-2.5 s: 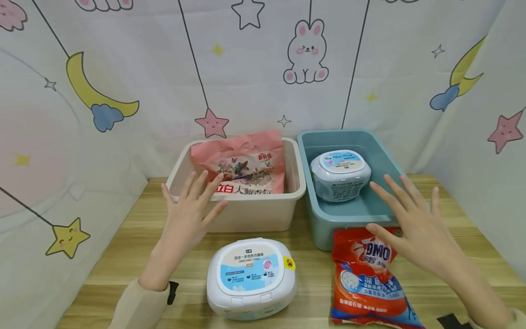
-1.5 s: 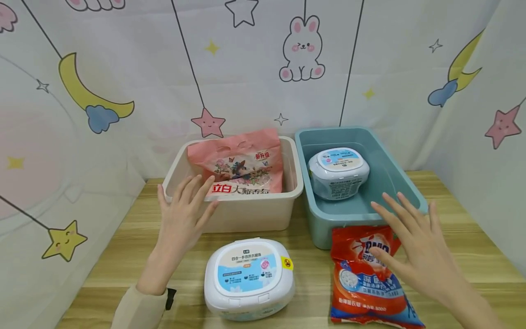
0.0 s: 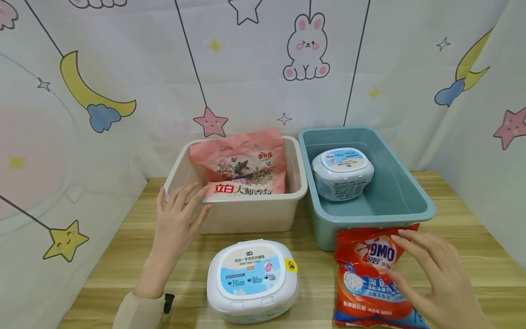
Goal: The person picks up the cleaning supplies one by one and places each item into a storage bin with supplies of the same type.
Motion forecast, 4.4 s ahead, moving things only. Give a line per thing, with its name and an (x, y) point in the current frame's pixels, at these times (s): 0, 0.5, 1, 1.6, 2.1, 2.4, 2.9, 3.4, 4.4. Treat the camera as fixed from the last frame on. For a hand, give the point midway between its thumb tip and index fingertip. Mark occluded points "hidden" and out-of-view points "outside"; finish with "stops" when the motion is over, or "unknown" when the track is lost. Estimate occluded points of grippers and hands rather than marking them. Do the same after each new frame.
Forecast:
right hand: (384, 256) (383, 263) (374, 273) (369, 282) (368, 291) (366, 294) (365, 298) stops

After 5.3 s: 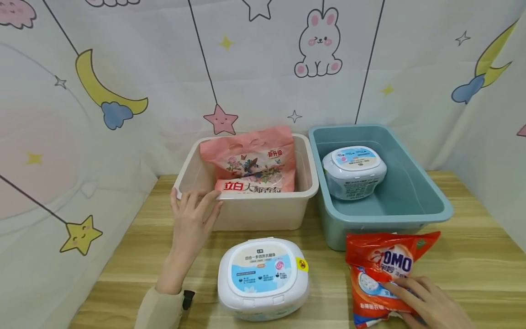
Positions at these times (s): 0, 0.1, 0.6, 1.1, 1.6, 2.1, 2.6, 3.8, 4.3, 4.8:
red OMO detergent bag: (390, 280) (390, 280) (395, 284) (400, 285) (408, 283) (415, 283) (420, 277) (410, 249) (396, 232) (382, 211)
right hand: (379, 301) (380, 302) (386, 305) (393, 315) (405, 323) (409, 326) (417, 324) (412, 287) (403, 273) (388, 244)

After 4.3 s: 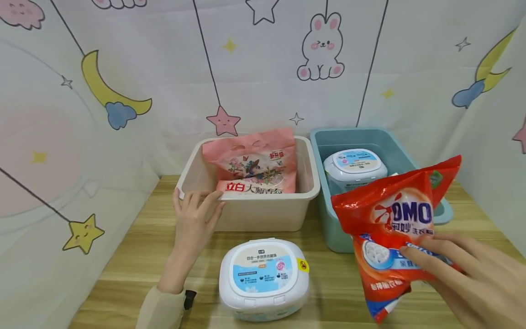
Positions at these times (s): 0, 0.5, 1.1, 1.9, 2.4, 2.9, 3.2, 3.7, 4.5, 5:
red OMO detergent bag: (397, 234) (383, 213) (366, 193) (341, 167) (327, 157) (313, 144) (305, 139) (293, 134) (274, 141) (270, 150)
right hand: (403, 274) (389, 245) (374, 220) (348, 189) (331, 176) (319, 161) (309, 155) (295, 147) (273, 152) (265, 157)

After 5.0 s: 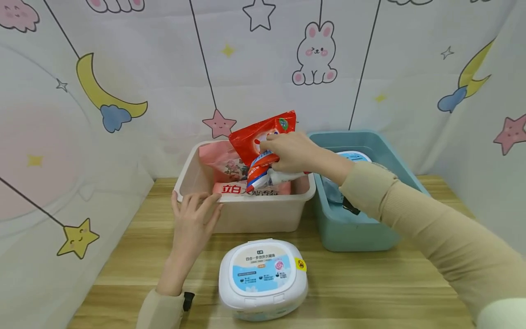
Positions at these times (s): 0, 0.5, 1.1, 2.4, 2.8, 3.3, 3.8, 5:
red OMO detergent bag: (267, 153) (267, 162) (269, 170) (271, 174) stops
right hand: (262, 160) (258, 167) (260, 180) (262, 190) (262, 190) (265, 179) (265, 175) (294, 178)

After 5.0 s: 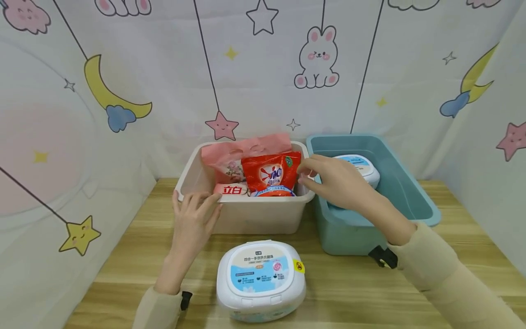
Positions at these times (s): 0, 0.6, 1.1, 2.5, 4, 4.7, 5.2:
left hand: (218, 201) (218, 201) (216, 200) (247, 217) (267, 243) (271, 254) (274, 260)
right hand: (294, 179) (307, 189) (319, 196) (352, 209) (392, 214) (410, 203) (416, 202)

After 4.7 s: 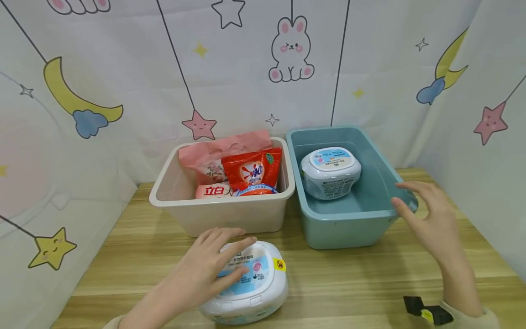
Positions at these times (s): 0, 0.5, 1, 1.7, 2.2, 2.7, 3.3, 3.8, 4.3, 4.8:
left hand: (249, 254) (252, 261) (254, 267) (254, 278) stops
right hand: (387, 193) (394, 192) (397, 194) (397, 194) (397, 194) (397, 195) (398, 195) (398, 197) stops

